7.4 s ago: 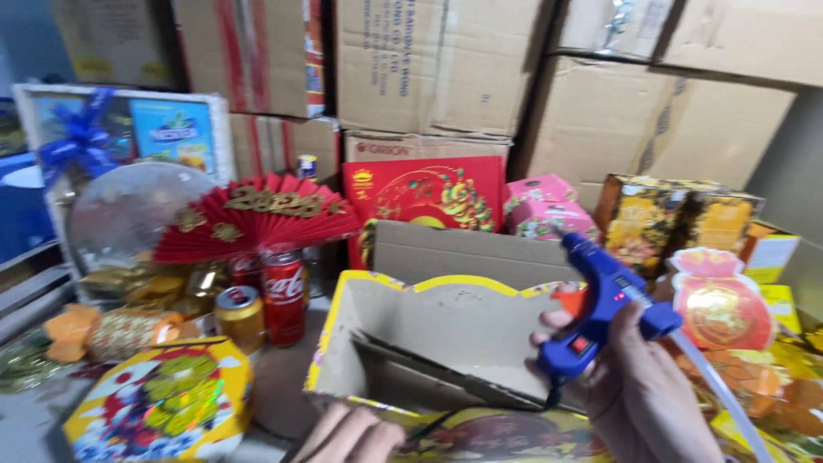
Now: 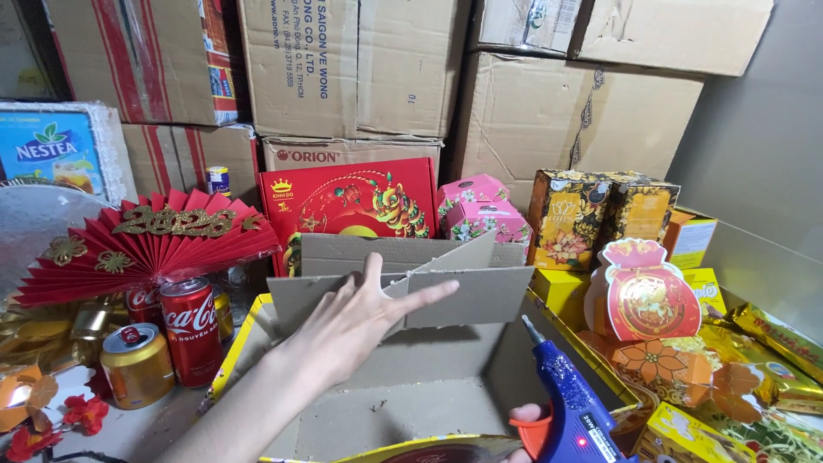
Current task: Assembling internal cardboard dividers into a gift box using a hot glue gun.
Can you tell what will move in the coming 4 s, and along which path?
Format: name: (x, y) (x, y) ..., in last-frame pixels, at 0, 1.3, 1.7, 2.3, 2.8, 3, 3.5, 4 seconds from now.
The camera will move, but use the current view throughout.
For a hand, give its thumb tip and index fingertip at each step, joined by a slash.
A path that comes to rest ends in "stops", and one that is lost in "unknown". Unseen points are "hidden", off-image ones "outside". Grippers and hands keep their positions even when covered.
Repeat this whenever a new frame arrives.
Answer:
blue hot glue gun: hidden hidden hidden (623, 364) (505, 371) (489, 354) (497, 358) (494, 360)
cross-shaped cardboard divider: (409, 293) (287, 186) (302, 302) (349, 245) (387, 310) (395, 308) (387, 309) (396, 322)
left hand: (345, 312)/(453, 281) (227, 192)/(299, 139) (241, 274)/(313, 270) (296, 213)/(332, 169) (344, 337)/(374, 279) (369, 323)/(378, 283) (360, 305)/(362, 303) (366, 322)/(373, 319)

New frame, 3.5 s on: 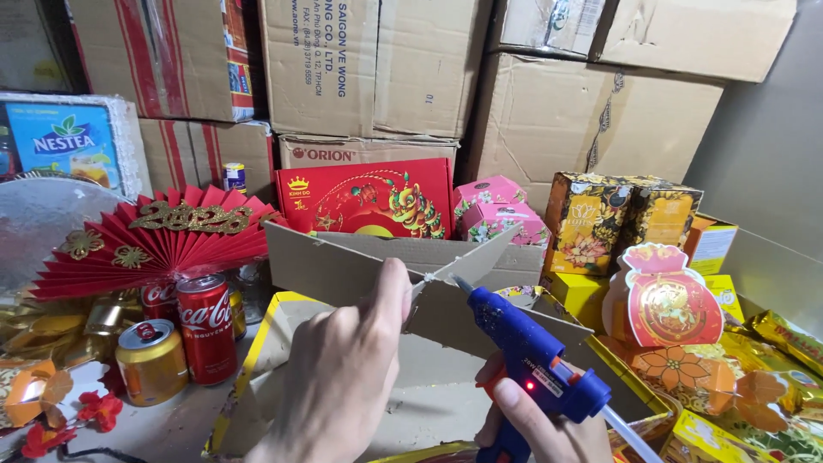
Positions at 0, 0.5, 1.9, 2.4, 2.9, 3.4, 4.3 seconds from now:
blue hot glue gun: (530, 358) (526, 360) (488, 373) (475, 381) (468, 383) stops
cross-shaped cardboard divider: (422, 306) (432, 319) (404, 298) (402, 303) (403, 304) (402, 305) (402, 311)
left hand: (394, 302)/(397, 300) (401, 319)/(409, 316) (393, 308)/(415, 305) (397, 308)/(415, 305) (400, 305)/(416, 305) (394, 307)/(409, 300) (402, 308)/(412, 324)
right hand: (497, 380)/(479, 384) (489, 400)/(481, 382) (430, 435)/(469, 359) (406, 449)/(480, 412) (404, 442)/(465, 401) (403, 450)/(468, 400) (406, 445)/(460, 379)

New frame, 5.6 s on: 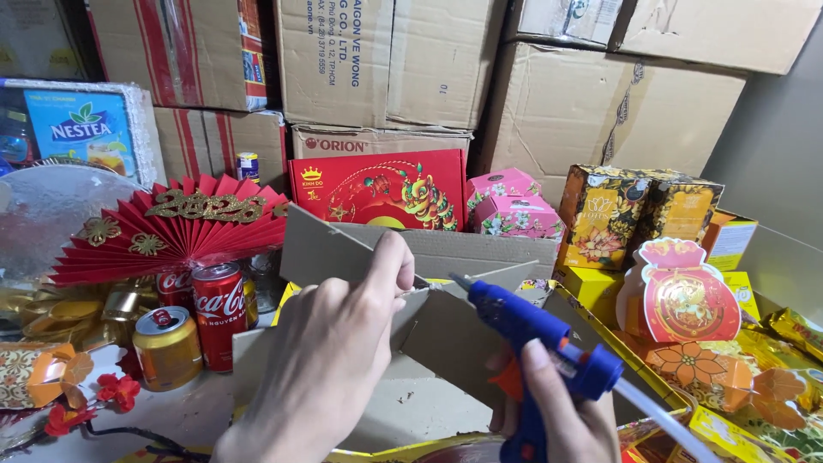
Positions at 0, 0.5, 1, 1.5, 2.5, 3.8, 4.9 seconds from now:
cross-shaped cardboard divider: (418, 322) (425, 317) (433, 321) (436, 321) (439, 325) (434, 323) (433, 321)
left hand: (391, 298)/(395, 287) (401, 292)/(398, 280) (404, 300)/(403, 282) (410, 302)/(401, 287) (405, 308)/(397, 289) (397, 303)/(388, 282) (407, 301)/(396, 280)
right hand: (531, 349)/(506, 328) (540, 344)/(510, 344) (529, 347)/(505, 338) (534, 350)/(500, 361) (535, 342)/(518, 346) (533, 344)/(523, 348) (524, 348)/(514, 370)

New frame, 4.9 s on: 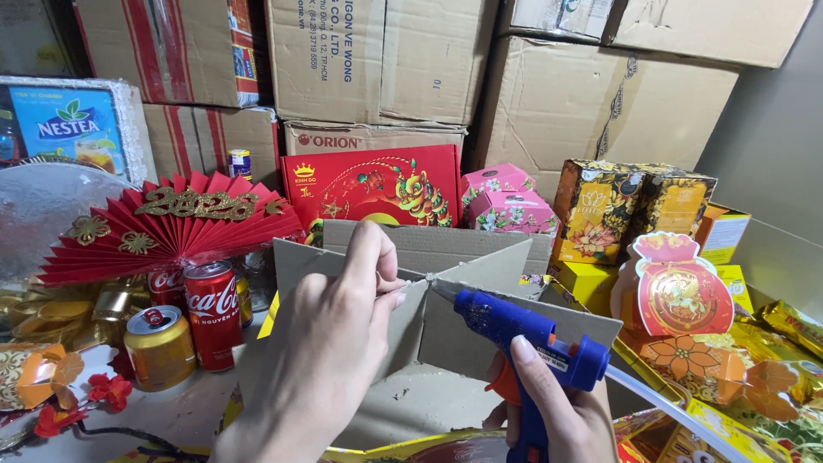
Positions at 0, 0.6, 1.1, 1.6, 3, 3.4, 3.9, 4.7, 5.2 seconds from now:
blue hot glue gun: (525, 337) (526, 337) (533, 335) (526, 333) (518, 350) (544, 339) (655, 345) (574, 337) (562, 325)
cross-shaped cardboard divider: (424, 319) (424, 317) (427, 324) (425, 325) (428, 331) (434, 331) (434, 355) (425, 238) (418, 237)
left hand: (399, 299)/(386, 277) (398, 303)/(388, 281) (397, 306)/(387, 285) (398, 308)/(385, 295) (406, 310)/(391, 283) (409, 312)/(394, 286) (404, 326)/(415, 318) (361, 245)/(309, 247) (353, 251)/(304, 257)
right hand: (516, 345)/(507, 367) (524, 343)/(512, 361) (534, 342)/(522, 348) (524, 335)/(508, 351) (500, 365)/(488, 390) (535, 352)/(505, 347) (709, 368)/(604, 345) (589, 329)/(533, 381) (572, 321)/(520, 350)

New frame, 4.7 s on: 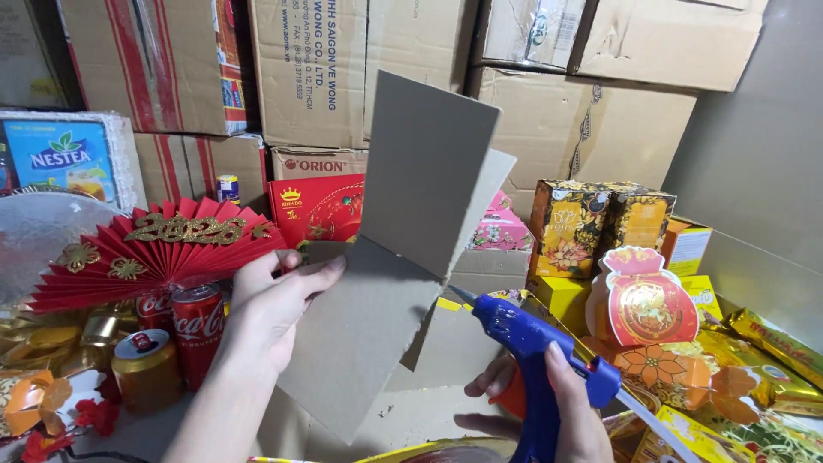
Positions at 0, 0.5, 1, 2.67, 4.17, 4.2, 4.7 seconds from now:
blue hot glue gun: (538, 350) (526, 339) (531, 342) (580, 406) (597, 403) stops
cross-shaped cardboard divider: (401, 260) (396, 259) (397, 265) (413, 385) (409, 394) stops
left hand: (341, 268)/(292, 271) (334, 273)/(287, 281) (338, 279)/(290, 283) (389, 366)/(384, 363) (345, 369)/(409, 343) (346, 367)/(414, 337) (449, 407)/(422, 334)
right hand: (550, 342)/(501, 393) (534, 335)/(488, 364) (534, 338)/(497, 382) (617, 427)/(615, 416) (612, 423)/(555, 407) (613, 423)/(553, 406) (652, 432)/(626, 410)

